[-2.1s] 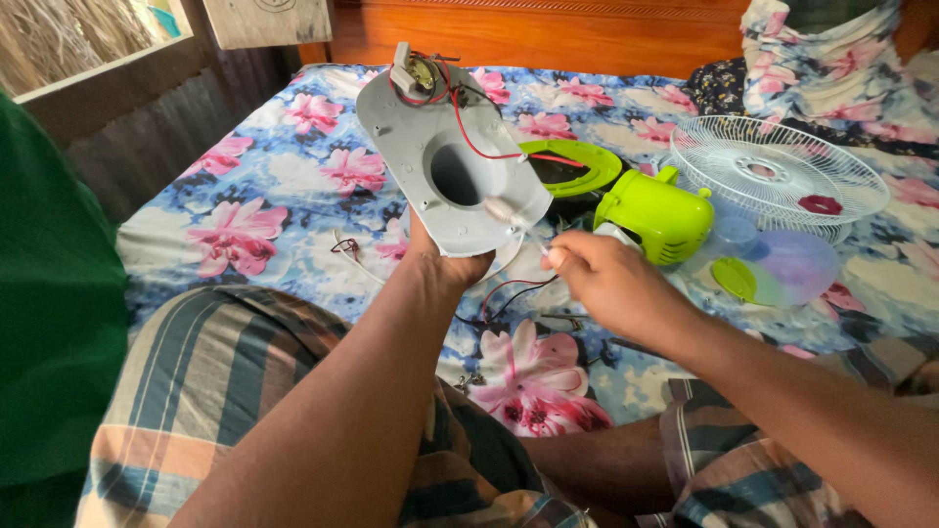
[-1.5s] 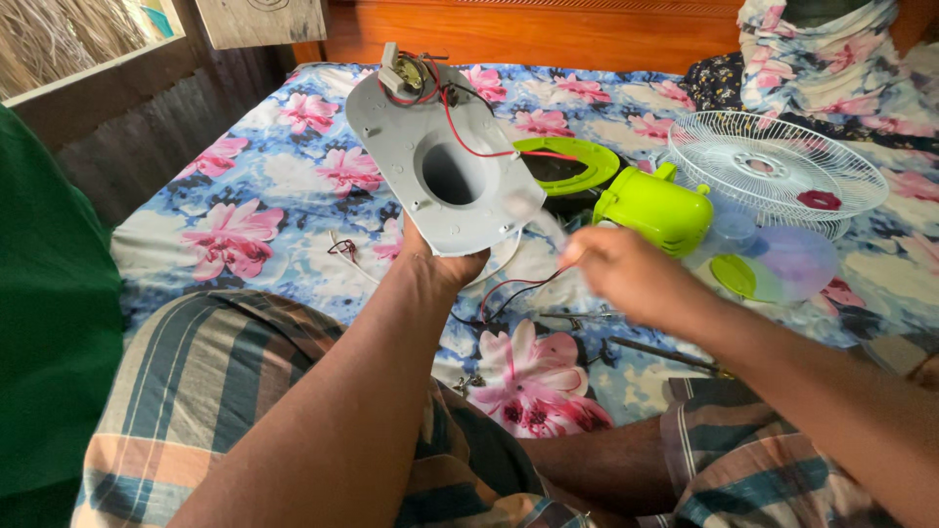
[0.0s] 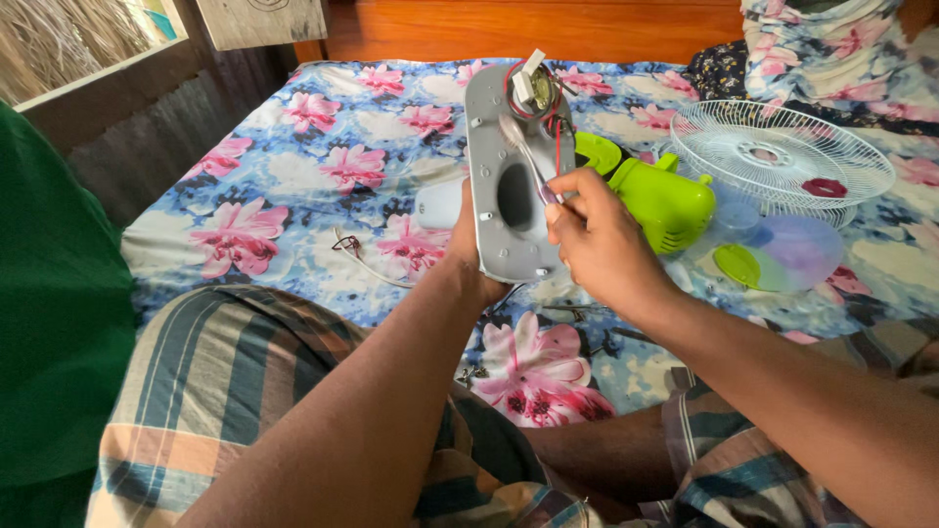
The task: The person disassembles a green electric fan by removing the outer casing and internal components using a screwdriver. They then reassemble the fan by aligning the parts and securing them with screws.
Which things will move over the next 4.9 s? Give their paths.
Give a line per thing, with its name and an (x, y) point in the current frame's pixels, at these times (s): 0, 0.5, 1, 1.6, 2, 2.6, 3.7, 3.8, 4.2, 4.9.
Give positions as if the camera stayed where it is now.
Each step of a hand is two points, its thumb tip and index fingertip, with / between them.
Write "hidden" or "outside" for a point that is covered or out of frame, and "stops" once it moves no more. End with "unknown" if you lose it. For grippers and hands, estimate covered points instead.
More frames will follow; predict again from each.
grey fan stand with switch plate: (514, 176) (549, 191) (531, 179) (519, 177) (521, 173) (538, 169) (462, 131) (461, 128) (474, 135) (500, 139)
toothbrush: (541, 183) (580, 150) (507, 244) (520, 231) (631, 119) (717, 71) (658, 124) (645, 134) (630, 142) (582, 180)
left hand: (485, 163)/(534, 179) (523, 176)/(566, 192) (497, 172)/(542, 185) (501, 177)/(541, 190) (507, 178)/(542, 180) (525, 190)/(557, 191) (496, 141)/(427, 132) (494, 141)/(423, 131) (510, 153)/(422, 110) (528, 174)/(456, 108)
right hand: (546, 210)/(548, 193) (574, 191)/(578, 171) (529, 263)/(522, 245) (539, 252)/(536, 233) (649, 155)/(647, 137) (728, 96)/(728, 83) (684, 145)/(664, 128) (669, 156)/(652, 141) (662, 178)/(635, 146) (606, 205)/(589, 180)

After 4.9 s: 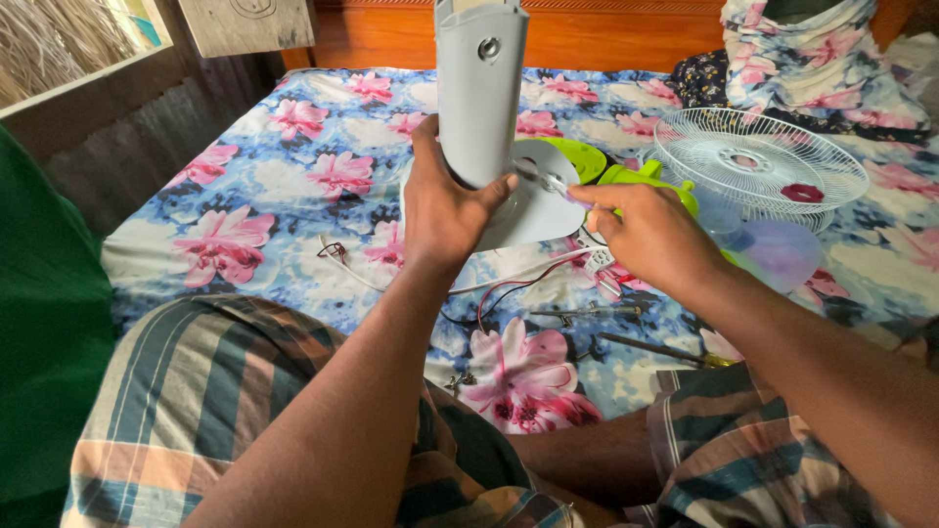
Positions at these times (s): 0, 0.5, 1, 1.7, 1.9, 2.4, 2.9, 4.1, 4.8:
grey fan stand with switch plate: (481, 150) (480, 163) (553, 180) (562, 202) (562, 202) (555, 204) (553, 204) (538, 195) (520, 191)
toothbrush: (563, 189) (650, 138) (605, 209) (599, 227) (599, 228) (594, 231) (580, 234) (534, 285) (615, 172)
left hand: (510, 183)/(438, 119) (509, 192)/(445, 130) (572, 234)/(528, 149) (574, 253)/(535, 169) (574, 253)/(534, 168) (571, 254)/(531, 173) (571, 256)/(523, 178) (556, 249)/(503, 182) (541, 235)/(501, 166)
right hand: (587, 213)/(571, 190) (638, 173)/(639, 175) (598, 234)/(624, 219) (593, 251)/(613, 237) (588, 254)/(608, 250) (588, 258)/(604, 235) (569, 277)/(598, 232) (547, 303)/(576, 233) (594, 197)/(585, 199)

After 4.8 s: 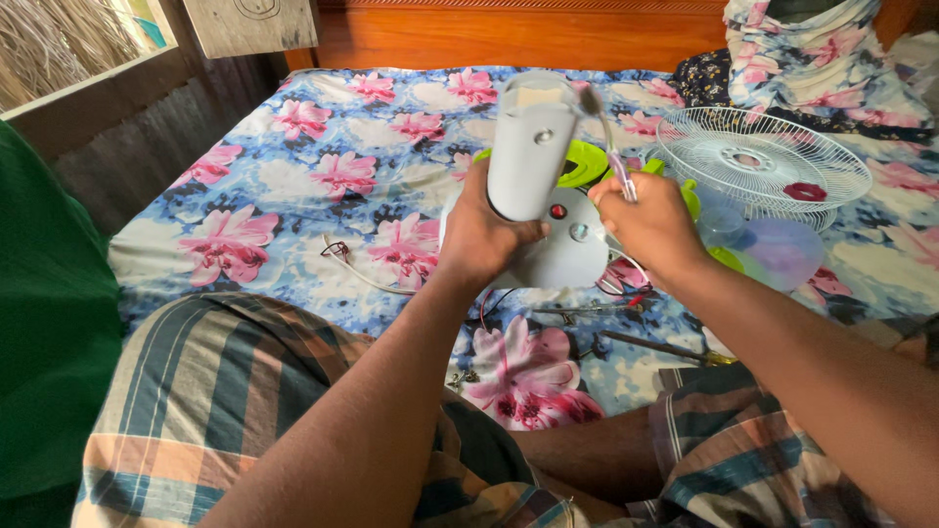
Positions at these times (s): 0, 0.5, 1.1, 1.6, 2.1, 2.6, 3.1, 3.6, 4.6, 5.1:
grey fan stand with switch plate: (524, 188) (533, 189) (508, 188) (493, 180) (491, 181) (497, 193) (488, 176) (498, 186) (420, 188) (438, 168)
toothbrush: (619, 169) (634, 104) (639, 128) (629, 139) (673, 120) (625, 155) (657, 125) (611, 169) (654, 185) (595, 329)
left hand: (545, 232)/(505, 163) (544, 238)/(516, 154) (504, 224)/(493, 152) (489, 220)/(479, 148) (500, 223)/(478, 149) (488, 231)/(485, 162) (502, 221)/(468, 141) (498, 226)/(484, 150) (386, 161)/(402, 182) (409, 160)/(439, 154)
right hand: (597, 194)/(588, 196) (639, 123)/(625, 175) (665, 150)/(649, 130) (651, 162)/(646, 140) (693, 145)/(690, 127) (647, 174)/(643, 156) (677, 150)/(653, 154) (639, 184)/(624, 170) (657, 203)/(660, 213) (606, 337)/(609, 333)

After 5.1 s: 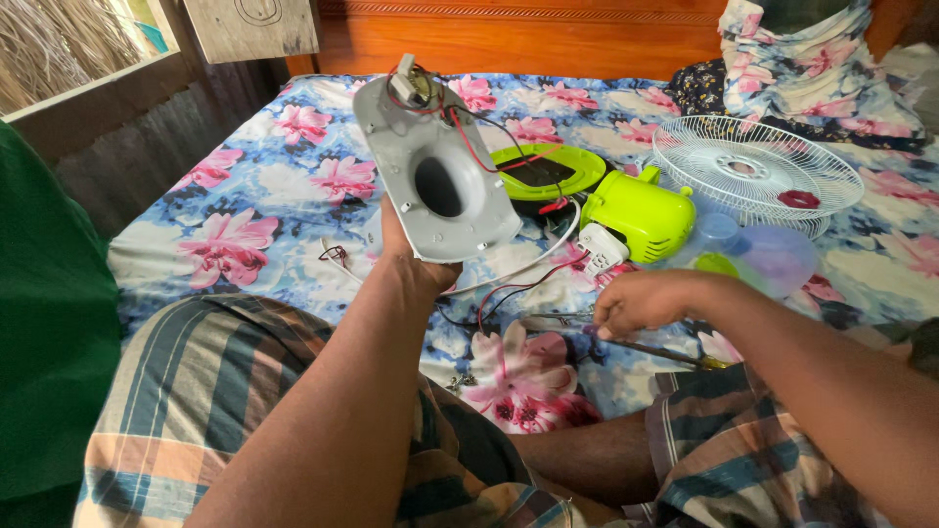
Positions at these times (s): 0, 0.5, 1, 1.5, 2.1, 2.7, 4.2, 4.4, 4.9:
grey fan stand with switch plate: (437, 173) (468, 179) (478, 180) (459, 176) (402, 203) (448, 188) stops
toothbrush: (593, 331) (606, 366) stops
green oval fan base frame: (543, 172) (543, 172) (543, 172) (543, 172) (543, 172) (527, 166) (595, 77) (648, 73) (639, 75)
left hand: (409, 165)/(438, 159) (452, 169)/(486, 166) (460, 169)/(498, 167) (439, 154)/(439, 167) (411, 185)/(356, 214) (403, 174)/(436, 185) (416, 180)/(457, 165) (426, 179)/(459, 162) (420, 186)/(461, 174)
right hand: (603, 340)/(606, 336) (617, 199)/(634, 146) (600, 205)/(599, 186) (590, 220)/(585, 230) (611, 228)/(608, 219) (555, 177)/(552, 199) (676, 152)/(652, 141) (683, 172)/(665, 148) (667, 174)/(654, 166)

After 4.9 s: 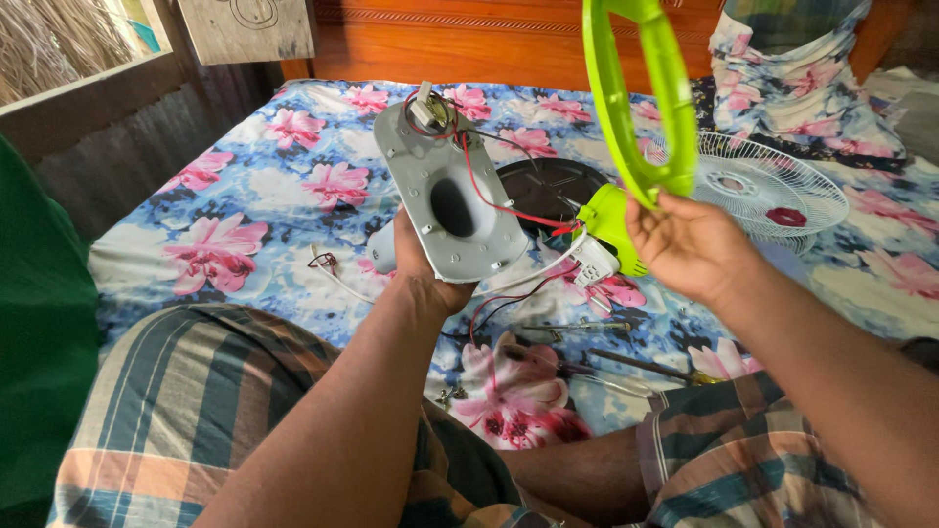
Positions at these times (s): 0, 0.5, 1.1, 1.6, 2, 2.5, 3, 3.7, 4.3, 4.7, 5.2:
grey fan stand with switch plate: (449, 194) (458, 172) (452, 193) (443, 156) (438, 152) (436, 149) (398, 170) (390, 174) (388, 222) (395, 227) (395, 227)
green oval fan base frame: (640, 91) (471, 156) (662, 124) (637, 293) (586, 297) (604, 303) (735, 224) (715, 247) (696, 229) (672, 264) (632, 290)
white fan cable: (484, 292) (484, 292) (484, 292) (484, 292) (484, 292) (484, 292) (484, 292) (484, 292) (484, 292) (455, 298) (483, 149)
left hand: (418, 193)/(459, 183) (421, 197)/(470, 188) (412, 179)/(466, 178) (448, 140)/(403, 141) (455, 146)/(398, 135) (449, 153)/(401, 130) (381, 145)/(372, 146) (412, 189)/(352, 178) (415, 244)/(371, 250) (442, 290)/(440, 286) (459, 119)/(453, 125)
right hand: (662, 188)/(648, 180) (544, 250)/(535, 247) (761, 122)/(748, 127) (693, 187)/(676, 180) (655, 236)/(629, 215) (660, 221)/(633, 219) (825, 156)/(777, 153) (793, 180)/(755, 182) (778, 172)/(741, 176) (735, 204)/(701, 204) (684, 230)/(658, 232)

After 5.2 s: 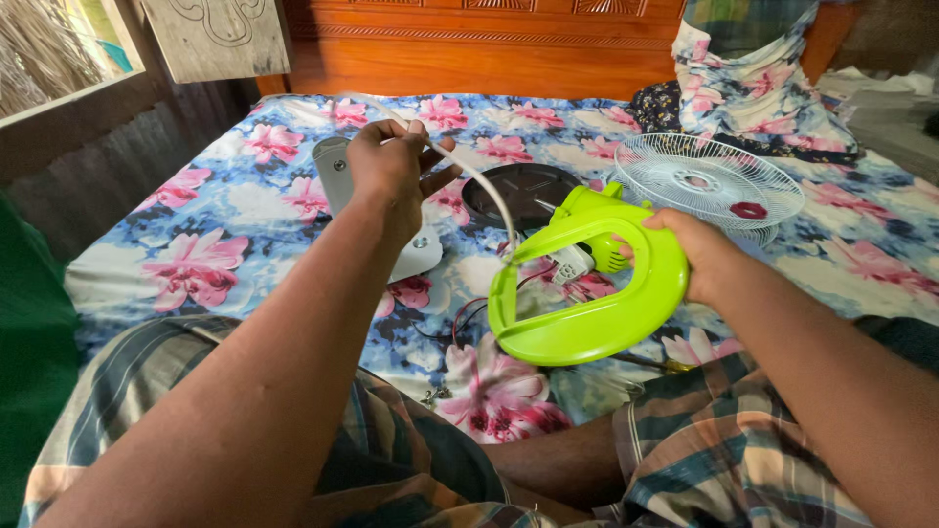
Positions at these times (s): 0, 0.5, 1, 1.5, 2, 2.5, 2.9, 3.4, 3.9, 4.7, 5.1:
grey fan stand with switch plate: (340, 179) (340, 179) (340, 179) (340, 179) (340, 179) (340, 179) (368, 215) (326, 177) (382, 94) (471, 145) (489, 160)
green oval fan base frame: (590, 282) (568, 239) (567, 206) (537, 208) (534, 223) (551, 261) (552, 287) (523, 268) (548, 246) (534, 207) (532, 219)
white fan cable: (448, 154) (487, 154) (567, 152) (574, 193) (586, 210) (463, 345) stops
left hand: (422, 126)/(417, 132) (542, 231)/(532, 227) (462, 216)/(468, 211) (615, 280)/(589, 256) (590, 301)/(587, 295) (483, 351)/(489, 350) (409, 239)/(351, 246) (359, 183)/(299, 174) (361, 73)/(321, 24) (482, 149)/(442, 109) (503, 169)/(464, 122)
right hand: (649, 223)/(626, 226) (640, 204)/(610, 201) (657, 192)/(621, 186) (625, 207)/(597, 197) (626, 211)/(601, 201) (630, 235)/(616, 230) (620, 242)/(602, 238) (594, 216)/(576, 208) (620, 205)/(613, 184) (619, 175)/(618, 144) (619, 193)/(606, 167)

